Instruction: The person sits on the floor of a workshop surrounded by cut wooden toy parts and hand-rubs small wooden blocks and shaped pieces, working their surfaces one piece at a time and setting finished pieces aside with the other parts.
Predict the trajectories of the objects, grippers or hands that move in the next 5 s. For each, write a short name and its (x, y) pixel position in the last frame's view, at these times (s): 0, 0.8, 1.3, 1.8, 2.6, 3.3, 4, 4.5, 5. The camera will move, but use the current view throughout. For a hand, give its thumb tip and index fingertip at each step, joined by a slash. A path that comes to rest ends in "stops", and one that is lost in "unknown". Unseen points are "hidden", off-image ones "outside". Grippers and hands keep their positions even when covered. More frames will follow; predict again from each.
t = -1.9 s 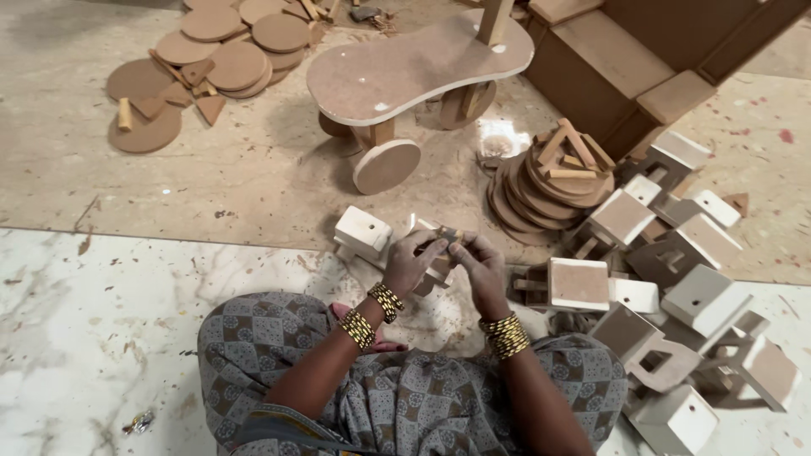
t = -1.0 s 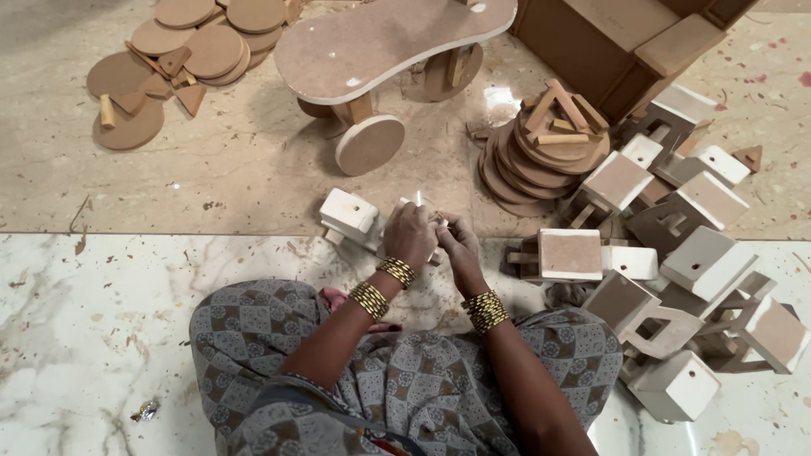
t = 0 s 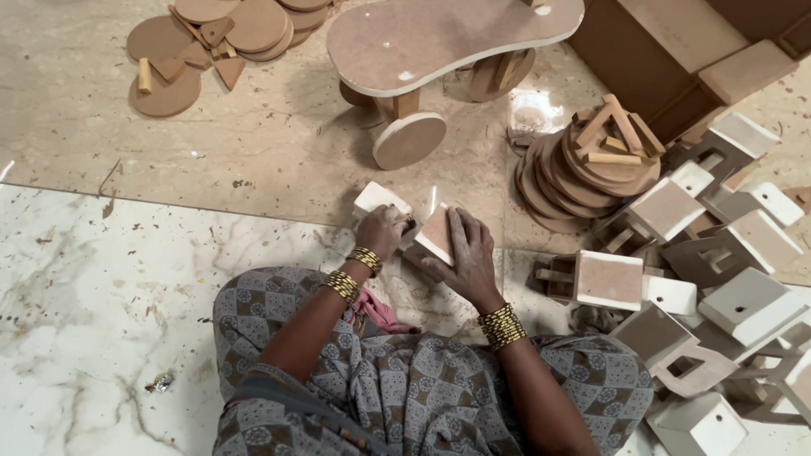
small wooden toy truck with white hood and brown roof: (411, 229) (419, 229) (443, 225) (470, 229) (464, 261) (484, 262) (457, 264) (471, 234) (475, 231)
small dark piece of sandpaper: (408, 225) (366, 194) (361, 199) (512, 244) (513, 232) (518, 241) (526, 241) (530, 228) (479, 226)
left hand: (402, 218)/(398, 216) (369, 185)/(357, 185) (362, 192)/(353, 195) (488, 234)/(475, 205) (475, 247)/(468, 193) (473, 256)/(507, 207) (419, 255)/(465, 203) (476, 223)/(447, 195) (480, 243)/(452, 198)
right hand: (422, 262)/(454, 208) (424, 260)/(453, 209) (472, 238)/(461, 209) (515, 244)/(516, 232) (516, 230)/(514, 225) (525, 240)/(523, 233) (534, 237)/(536, 227) (531, 232)/(534, 227) (478, 229)/(482, 222)

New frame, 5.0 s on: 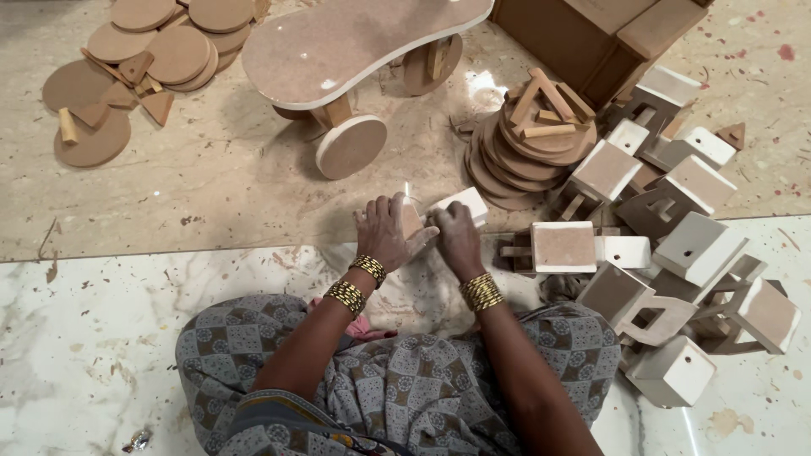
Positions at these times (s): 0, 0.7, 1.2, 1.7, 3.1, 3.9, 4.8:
small dark piece of sandpaper: (433, 217) (430, 219) (431, 220) (432, 220) (454, 219) (377, 211) (373, 203)
left hand: (435, 233)/(399, 194) (424, 229)/(408, 201) (428, 231)/(409, 203) (413, 218)/(406, 204) (374, 203)/(366, 199) (379, 216)/(368, 208) (378, 208)/(370, 208)
right hand: (433, 220)/(436, 212) (424, 237)/(422, 231) (423, 237)/(421, 227) (430, 226)/(430, 222) (459, 219)/(456, 216) (417, 231)/(402, 232) (437, 227)/(407, 235)

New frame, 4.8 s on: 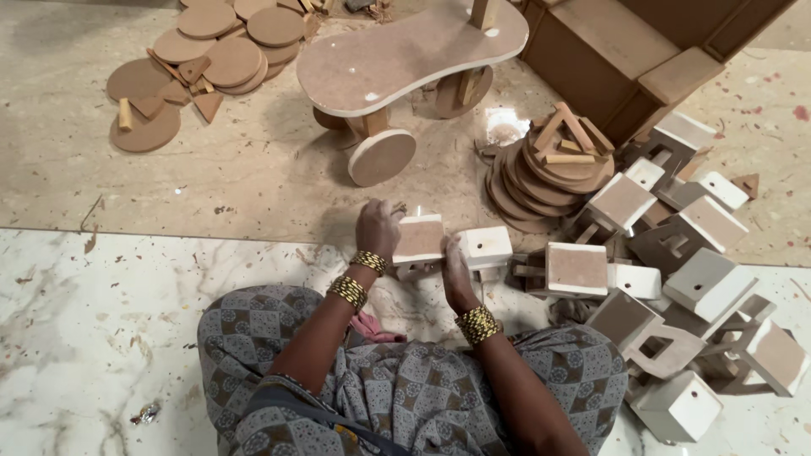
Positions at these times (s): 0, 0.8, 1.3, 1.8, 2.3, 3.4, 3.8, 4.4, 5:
small dark piece of sandpaper: (398, 210) (408, 230) (416, 220) (436, 230) (438, 251) (418, 240) (419, 249) (435, 234) (414, 241)
left hand: (402, 215)/(394, 214) (405, 233)/(404, 232) (410, 219)/(414, 219) (432, 230)/(432, 227) (429, 248)/(430, 246) (412, 246)/(410, 243) (406, 245)/(413, 240) (429, 230)/(435, 225) (408, 241)/(413, 243)

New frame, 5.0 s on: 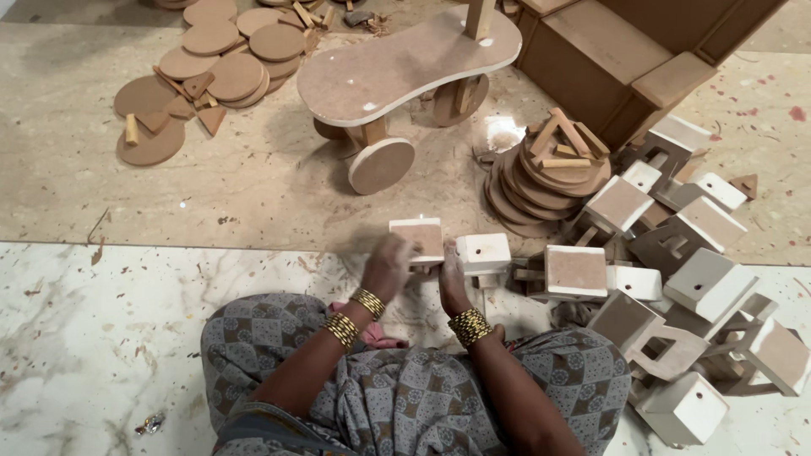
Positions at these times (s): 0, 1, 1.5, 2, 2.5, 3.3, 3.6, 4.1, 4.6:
small dark piece of sandpaper: (414, 247) (423, 254) (389, 216) (429, 225) (424, 246) (493, 236) (463, 248) (500, 237) (478, 250)
left hand: (409, 247)/(413, 249) (418, 254)/(415, 256) (391, 218)/(384, 218) (419, 228)/(423, 221) (441, 254)/(423, 235) (447, 222)/(432, 217) (445, 225)/(431, 221) (444, 225)/(431, 222) (428, 213)/(431, 216)
right hand: (450, 241)/(427, 260) (449, 245)/(426, 256) (452, 239)/(424, 258) (452, 236)/(427, 257) (445, 245)/(439, 236) (492, 235)/(496, 233) (461, 252)/(467, 245) (496, 233)/(506, 240) (474, 250)/(483, 253)

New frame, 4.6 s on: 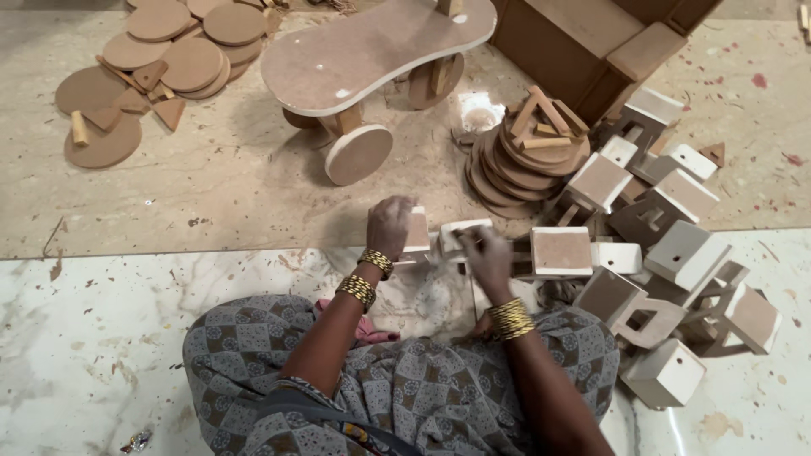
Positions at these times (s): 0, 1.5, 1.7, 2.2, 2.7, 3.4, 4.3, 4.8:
small dark piece of sandpaper: (464, 236) (425, 221) (428, 207) (416, 205) hidden hidden hidden (409, 194)
left hand: (412, 201)/(414, 204) (416, 203)/(412, 192) (422, 212)/(414, 205) (413, 205)/(405, 202) (401, 236)/(400, 224) (396, 228)/(401, 219) (399, 201)/(397, 199) (404, 201)/(405, 195)
right hand: (460, 236)/(469, 238) (429, 223)/(428, 220) (431, 210)/(431, 207) (430, 210)/(429, 198) (416, 249)/(412, 223) (422, 243)/(413, 221) (411, 243)/(416, 218) (413, 245)/(417, 217)

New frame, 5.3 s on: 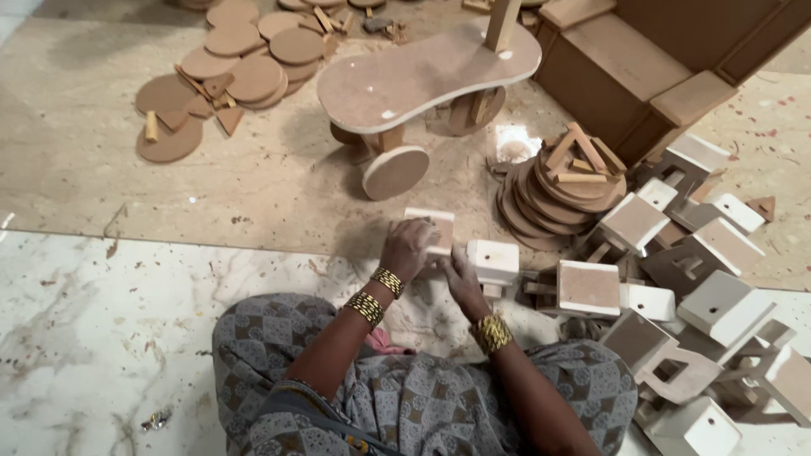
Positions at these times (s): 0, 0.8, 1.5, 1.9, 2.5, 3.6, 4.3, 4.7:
small dark piece of sandpaper: (432, 236) hidden hidden (446, 252) (481, 233) (427, 260) (472, 247) (425, 249)
left hand: (424, 234)/(429, 226) (424, 230)/(425, 224) (434, 273)/(434, 270) (447, 252)/(446, 249) (427, 233)/(419, 228) (387, 220)/(424, 233) (401, 224)/(419, 235) (398, 222)/(420, 234)
right hand: (440, 258)/(441, 237) (434, 260)/(433, 244) (438, 265)/(437, 245) (445, 268)/(450, 236) (478, 241)/(475, 238) (426, 265)/(434, 266) (466, 248)/(472, 250) (426, 252)/(430, 247)

